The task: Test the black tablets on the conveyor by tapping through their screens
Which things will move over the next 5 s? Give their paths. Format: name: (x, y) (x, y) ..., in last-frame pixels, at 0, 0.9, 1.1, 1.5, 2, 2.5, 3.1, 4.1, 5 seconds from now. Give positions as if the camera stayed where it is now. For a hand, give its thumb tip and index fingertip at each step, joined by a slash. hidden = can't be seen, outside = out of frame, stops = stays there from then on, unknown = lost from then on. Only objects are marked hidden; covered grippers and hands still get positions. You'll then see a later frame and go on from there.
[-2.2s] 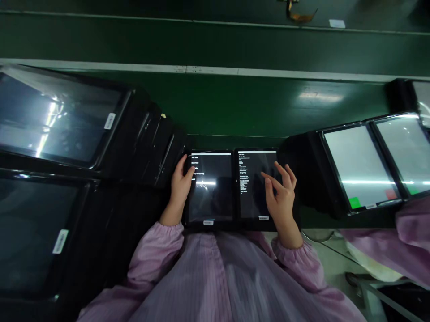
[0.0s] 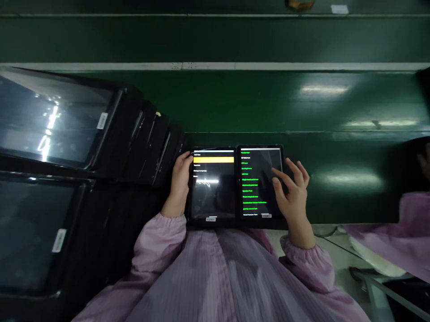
black tray holding two tablets: (47, 174) (47, 174) (47, 174) (55, 181) (245, 200) (243, 187) (241, 186) (247, 182) (247, 182)
left hand: (190, 155)/(190, 151) (178, 231)/(185, 214) unknown
right hand: (273, 178)/(267, 170) (234, 154)/(226, 148) (178, 132)/(171, 121) (127, 113)/(152, 110) (325, 202)/(320, 200) (286, 188)/(293, 174) (286, 166)/(293, 156) (294, 188)/(305, 167) (288, 225)/(273, 217)

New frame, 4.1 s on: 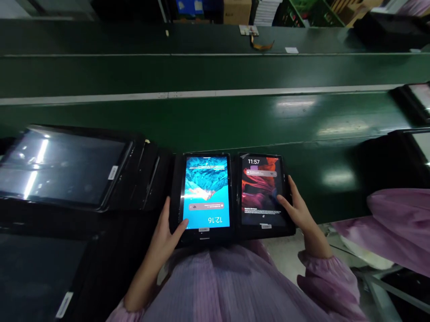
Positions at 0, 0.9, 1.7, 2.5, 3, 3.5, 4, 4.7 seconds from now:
left hand: (183, 214)/(167, 196) (209, 209)/(213, 212) (186, 212)/(172, 190) (192, 212)/(170, 188) (184, 213)/(168, 192) (183, 217)/(166, 191) (185, 215)/(164, 191) (177, 215)/(163, 198)
right hand: (277, 195)/(285, 174) (275, 230)/(262, 225) (275, 216)/(263, 211) (268, 218)/(257, 215) (254, 223)/(243, 218) (265, 217)/(254, 215) (269, 212)/(259, 207) (277, 186)/(268, 182)

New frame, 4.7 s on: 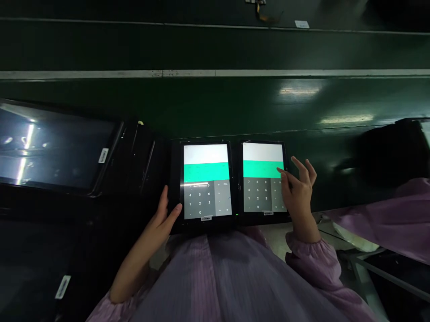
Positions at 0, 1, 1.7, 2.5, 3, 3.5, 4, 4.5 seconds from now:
left hand: (176, 202)/(161, 185) (181, 169)/(179, 158) (183, 182)/(179, 159) (185, 180)/(180, 159) (185, 179)/(180, 159) (184, 179)/(180, 160) (183, 176)/(180, 160) (184, 174)/(180, 161)
right hand: (280, 174)/(270, 170) (218, 177)/(210, 172) (211, 185)/(202, 182) (220, 176)/(211, 171) (228, 174)/(219, 170) (258, 171)/(248, 169) (278, 179)/(266, 180) (266, 182)/(256, 179)

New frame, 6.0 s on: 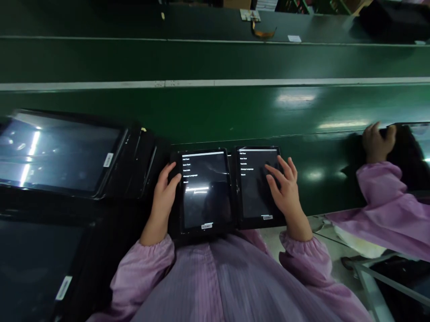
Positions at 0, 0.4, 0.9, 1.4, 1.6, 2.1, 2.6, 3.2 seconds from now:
left hand: (177, 173)/(175, 162) (183, 165)/(172, 148) (181, 167)/(175, 152) (178, 167)/(177, 154) (178, 167)/(177, 154) (178, 168)/(177, 154) (183, 167)/(177, 153) (181, 161)/(177, 157)
right hand: (267, 175)/(263, 165) (265, 174)/(260, 165) (274, 177)/(266, 170) (247, 185)/(236, 180) (260, 178)/(250, 178) (269, 177)/(256, 174) (260, 171)/(254, 164) (271, 172)/(263, 165)

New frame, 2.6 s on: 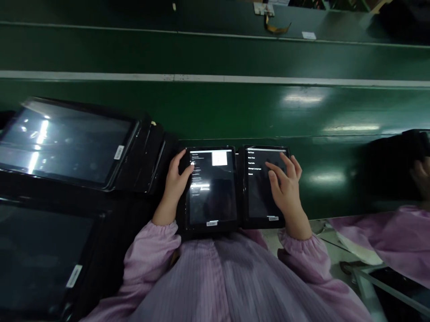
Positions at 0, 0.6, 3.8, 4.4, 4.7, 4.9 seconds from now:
black tray holding two tablets: (56, 195) (56, 195) (217, 202) (235, 191) (231, 191) (230, 191)
left hand: (191, 163)/(186, 149) (189, 157)/(185, 153) (134, 233)/(101, 208) (204, 188)/(201, 172) (230, 166)/(231, 153) (222, 163)/(226, 155)
right hand: (270, 172)/(263, 164) (281, 173)/(272, 166) (260, 189)/(258, 187) (274, 201)/(284, 187) (268, 195)/(273, 183) (265, 175)/(271, 164)

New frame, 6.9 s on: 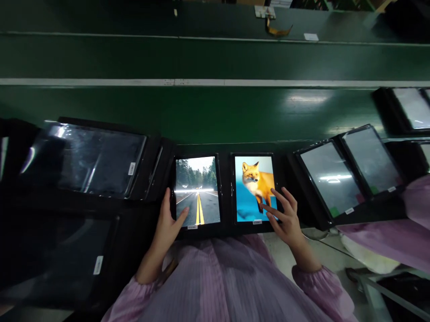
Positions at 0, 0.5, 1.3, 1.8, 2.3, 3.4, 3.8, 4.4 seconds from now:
left hand: (185, 203)/(168, 186) (188, 221)/(169, 197) (182, 210)/(170, 193) (181, 216)/(169, 195) (180, 216)/(169, 194) (178, 210)/(170, 192) stops
right hand: (268, 210)/(257, 203) (263, 223)/(252, 220) (257, 215)/(247, 212) (258, 214)/(245, 210) (259, 209)/(247, 207) (267, 185)/(258, 182) (261, 192)/(250, 191) (271, 185)/(264, 182)

